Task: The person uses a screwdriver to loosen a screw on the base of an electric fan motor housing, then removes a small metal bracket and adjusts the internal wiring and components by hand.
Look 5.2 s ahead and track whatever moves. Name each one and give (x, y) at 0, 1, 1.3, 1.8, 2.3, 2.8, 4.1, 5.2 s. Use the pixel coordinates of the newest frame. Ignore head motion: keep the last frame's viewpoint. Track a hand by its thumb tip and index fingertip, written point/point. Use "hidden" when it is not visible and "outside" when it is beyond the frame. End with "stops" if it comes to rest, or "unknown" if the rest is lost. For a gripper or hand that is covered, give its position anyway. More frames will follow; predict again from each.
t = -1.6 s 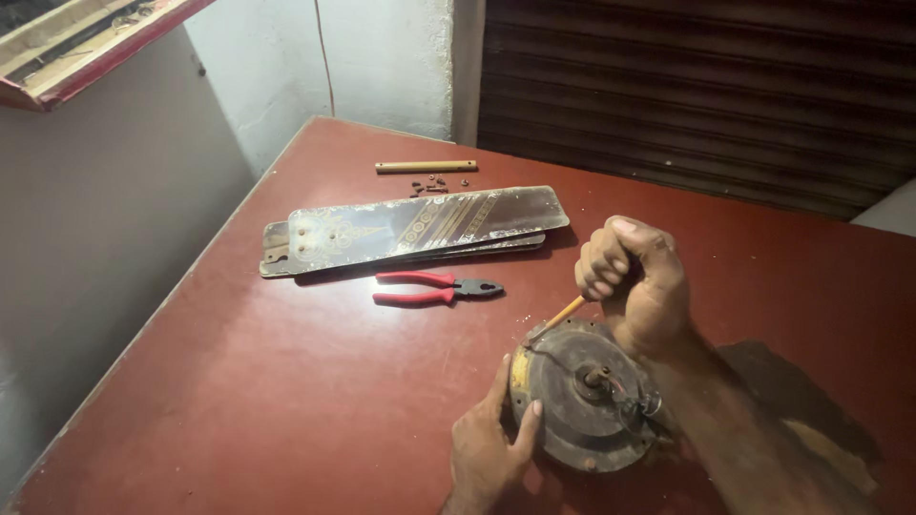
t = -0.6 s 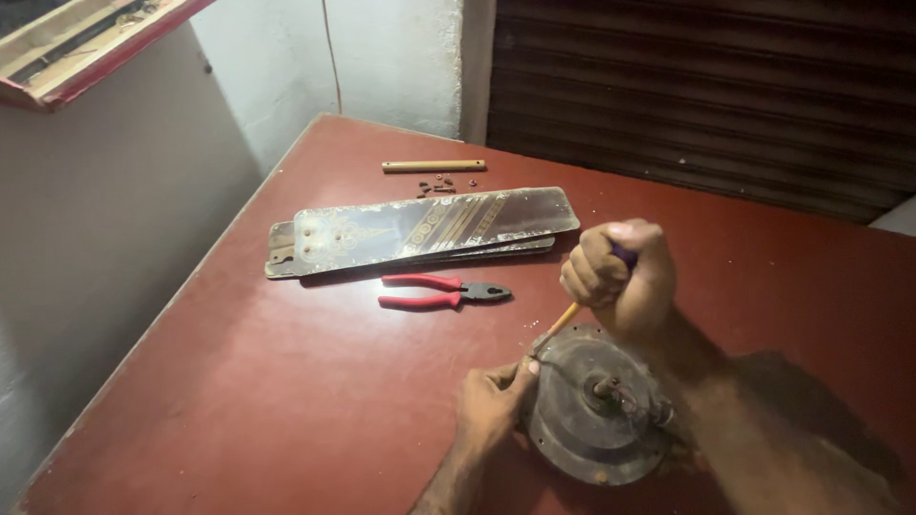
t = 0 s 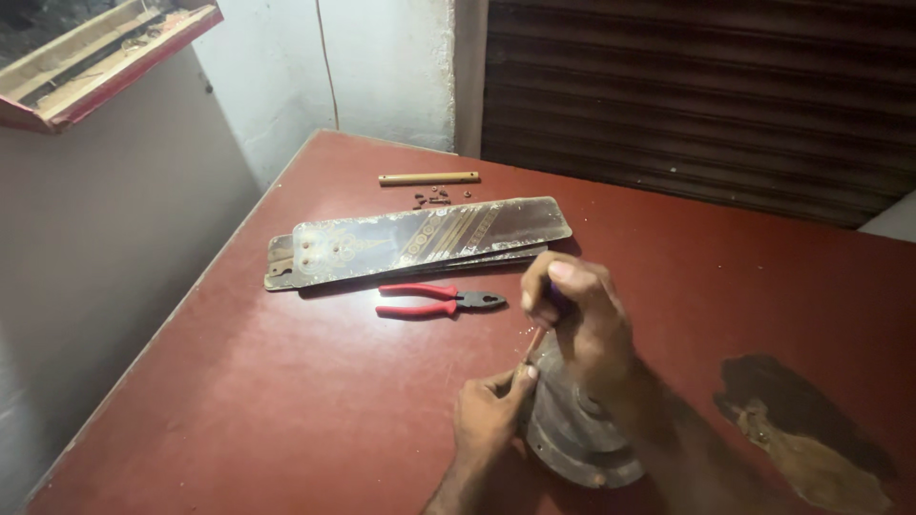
purple-handled screwdriver: (545, 323) (548, 313) (555, 321) (560, 315) (547, 302) (551, 311) (535, 323) (554, 309)
right hand: (564, 270)/(537, 304) (559, 257)/(591, 292) (577, 260)/(586, 308) (593, 266)/(574, 292) (559, 244)/(571, 295) (557, 249)/(587, 289) (532, 269)/(521, 331) (562, 284)/(603, 295)

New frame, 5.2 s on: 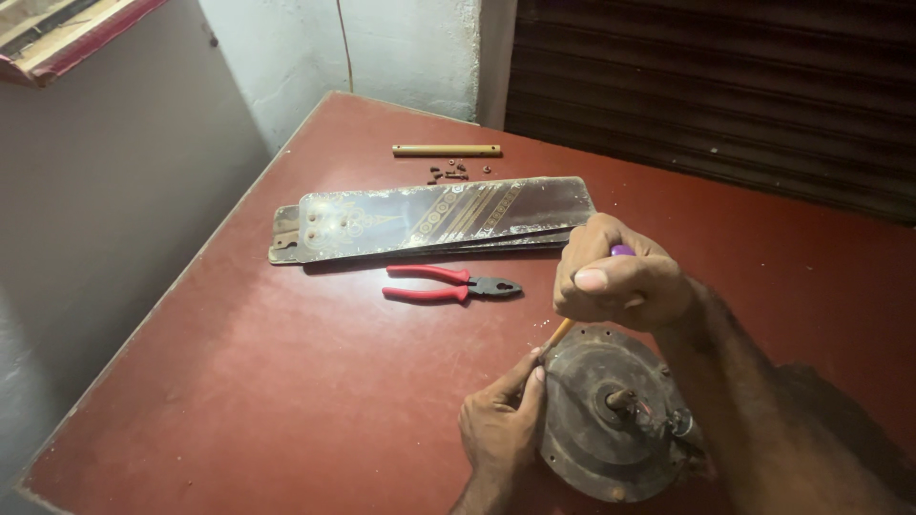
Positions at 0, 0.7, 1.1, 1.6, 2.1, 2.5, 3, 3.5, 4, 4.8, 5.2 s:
purple-handled screwdriver: (580, 308) (581, 308) (579, 306) (579, 308) (579, 315) (581, 323) (580, 323) (592, 339) (580, 336) (577, 315) (586, 315)
left hand: (540, 373)/(532, 348) (543, 373)/(534, 350) (541, 371)/(532, 349) (543, 369)/(534, 347) (551, 379)/(531, 352) (614, 412)/(533, 367) (605, 403)/(526, 360) (606, 409)/(522, 362) (605, 408)/(527, 364) (608, 406)/(523, 364) (612, 403)/(523, 364)
right hand: (591, 280)/(638, 294) (588, 282)/(643, 295) (584, 277)/(640, 295) (585, 282)/(639, 295) (610, 275)/(650, 304) (607, 264)/(640, 310) (611, 253)/(619, 308) (646, 266)/(632, 327) (608, 326)/(534, 336) (604, 255)/(616, 296) (591, 250)/(619, 300)

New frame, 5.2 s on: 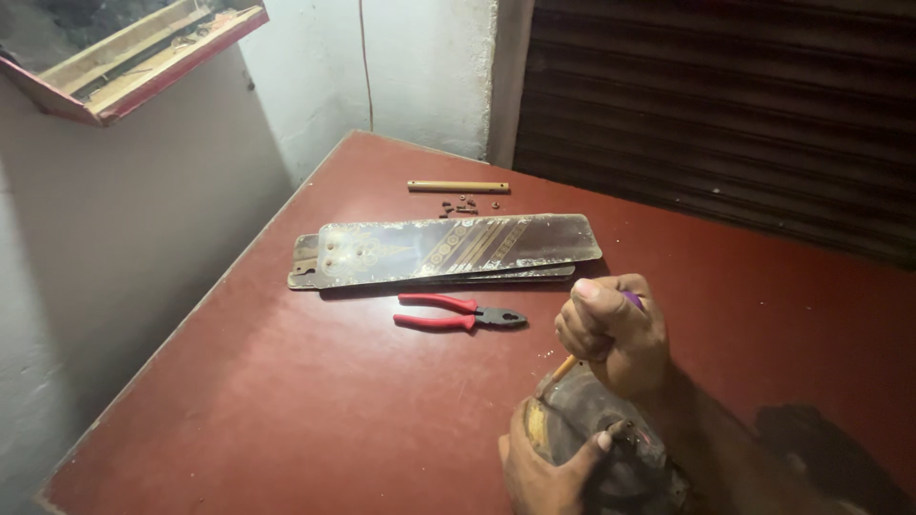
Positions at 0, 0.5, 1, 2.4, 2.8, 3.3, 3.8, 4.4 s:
purple-handled screwdriver: (587, 345) (595, 354) (577, 356) (555, 309) (563, 331) (580, 340) (589, 343) (592, 393)
round fan motor housing: (605, 441) (606, 440) (602, 438) (588, 398) (589, 401) (587, 415) (592, 416) (610, 445)
left hand: (614, 435)/(529, 392) (612, 435)/(543, 390) (607, 439)/(533, 383) (573, 388)/(544, 361) (566, 396)/(553, 367) (598, 403)/(548, 376) (604, 430)/(566, 377) (616, 437)/(533, 392)
right hand: (592, 284)/(619, 332) (615, 289)/(618, 344) (599, 318)/(571, 362) (583, 280)/(607, 305) (582, 284)/(616, 316) (597, 306)/(623, 347) (609, 303)/(623, 353) (549, 375)/(577, 409)

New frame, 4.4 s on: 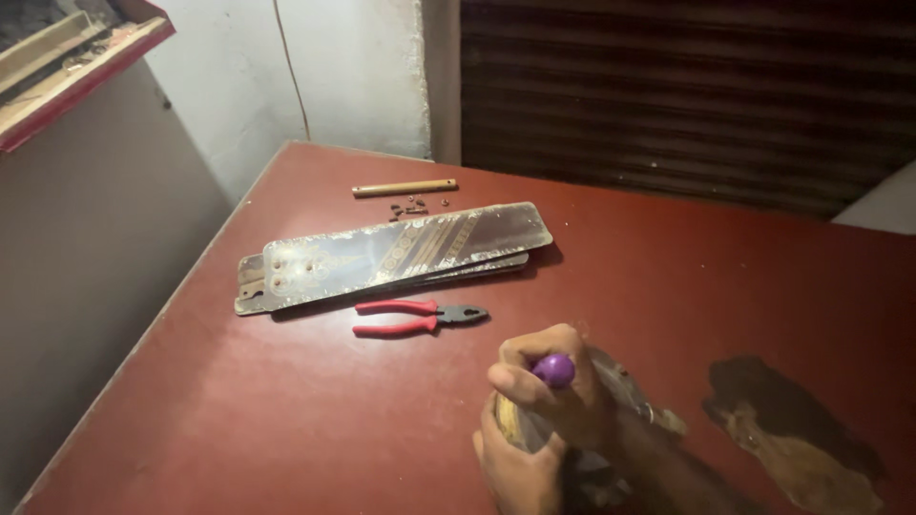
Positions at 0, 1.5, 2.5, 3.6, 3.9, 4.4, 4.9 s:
purple-handled screwdriver: (541, 383) (806, 484) (802, 478) stops
cylindrical capacitor with wires: hidden (666, 427) (666, 427) (658, 445) (656, 449) (653, 443) (646, 446)
left hand: (580, 418)/(496, 386) (486, 440)/(448, 385) (572, 467)/(503, 383) (557, 446)/(520, 362) (555, 442)/(529, 356) (551, 434)/(518, 365) (546, 435)/(510, 361)
right hand: (501, 371)/(533, 400) (724, 456)/(735, 430) (687, 465)/(706, 411) (633, 483)/(649, 433) (629, 487)/(644, 439) (650, 483)/(661, 440) (651, 478)/(658, 444)

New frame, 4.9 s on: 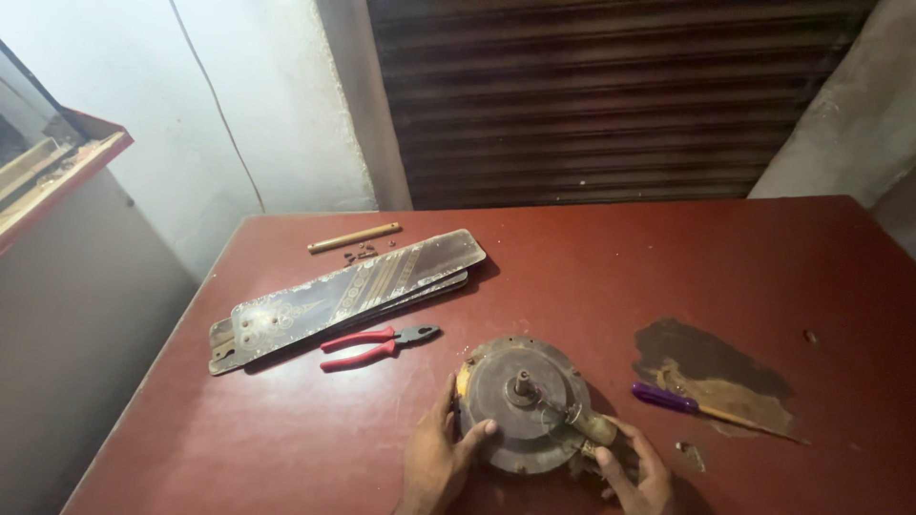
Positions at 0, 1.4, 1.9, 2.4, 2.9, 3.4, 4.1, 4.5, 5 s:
small metal bracket with white connector: (584, 458) (584, 458) (581, 471) (577, 469) (564, 451) (551, 443) (508, 427) (513, 390) (515, 378)
cylindrical capacitor with wires: (594, 426) (605, 416) (597, 414) (596, 417) (600, 424) (598, 430) (570, 431) (565, 419) hidden
left hand: (491, 427)/(453, 371) (477, 433)/(450, 413) (581, 499)/(575, 485) (577, 489)/(582, 497) (556, 470)/(554, 456) (537, 461)/(531, 444) (507, 429)/(504, 403) (487, 380)/(494, 353) (491, 383)/(507, 361)
right hand: (601, 452)/(606, 422) (621, 425)/(610, 415) (617, 417)/(598, 420) (612, 420)/(593, 423) (617, 416)/(620, 405) (578, 444)/(584, 412) (549, 446)/(548, 410) (539, 421)/(545, 400) (543, 408)/(551, 391)

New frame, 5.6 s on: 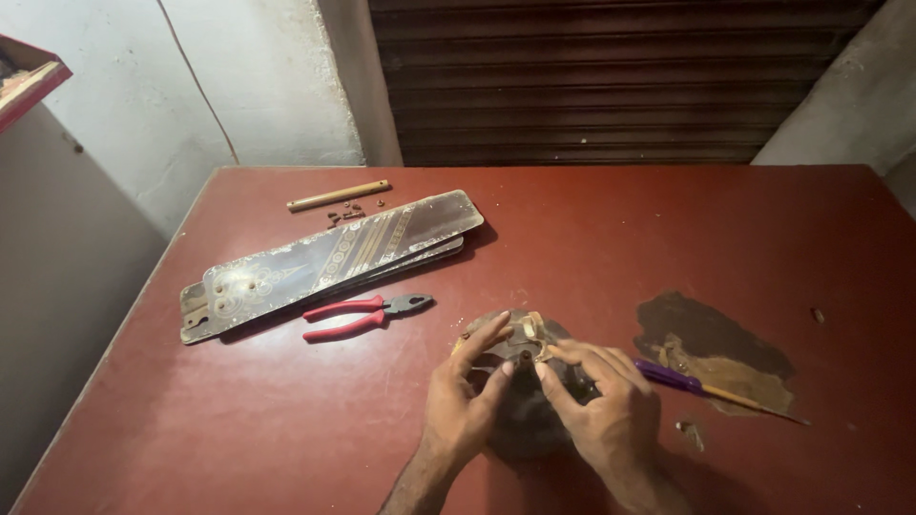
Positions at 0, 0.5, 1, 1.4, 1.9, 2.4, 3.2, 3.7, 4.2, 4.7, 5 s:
small metal bracket with white connector: (534, 338) (529, 349) (529, 356) (535, 357) (539, 360) (555, 374) (572, 408) (584, 377) (587, 384) (580, 407) (577, 401)
cylindrical capacitor with wires: hidden hidden hidden hidden hidden (598, 396) (607, 407) (593, 350) (596, 356) (592, 355) (584, 349)
left hand: (506, 369)/(506, 317) (523, 378)/(520, 338) (532, 385)/(522, 345) (532, 380)/(524, 349) (519, 386)/(531, 345) (527, 396)/(514, 331) (558, 437)/(538, 394) (575, 469)/(571, 425) (534, 342)/(528, 331) (497, 353)/(492, 322) (479, 373)/(457, 334)
right hand: (541, 368)/(554, 352) (534, 376)/(546, 360) (542, 382)/(544, 368) (544, 408)/(564, 363) (535, 399)/(561, 325) (544, 400)/(576, 352) (583, 421)/(592, 371) (583, 368)/(574, 333) (598, 367)/(580, 349) (570, 422)/(622, 370) (547, 437)/(602, 358)

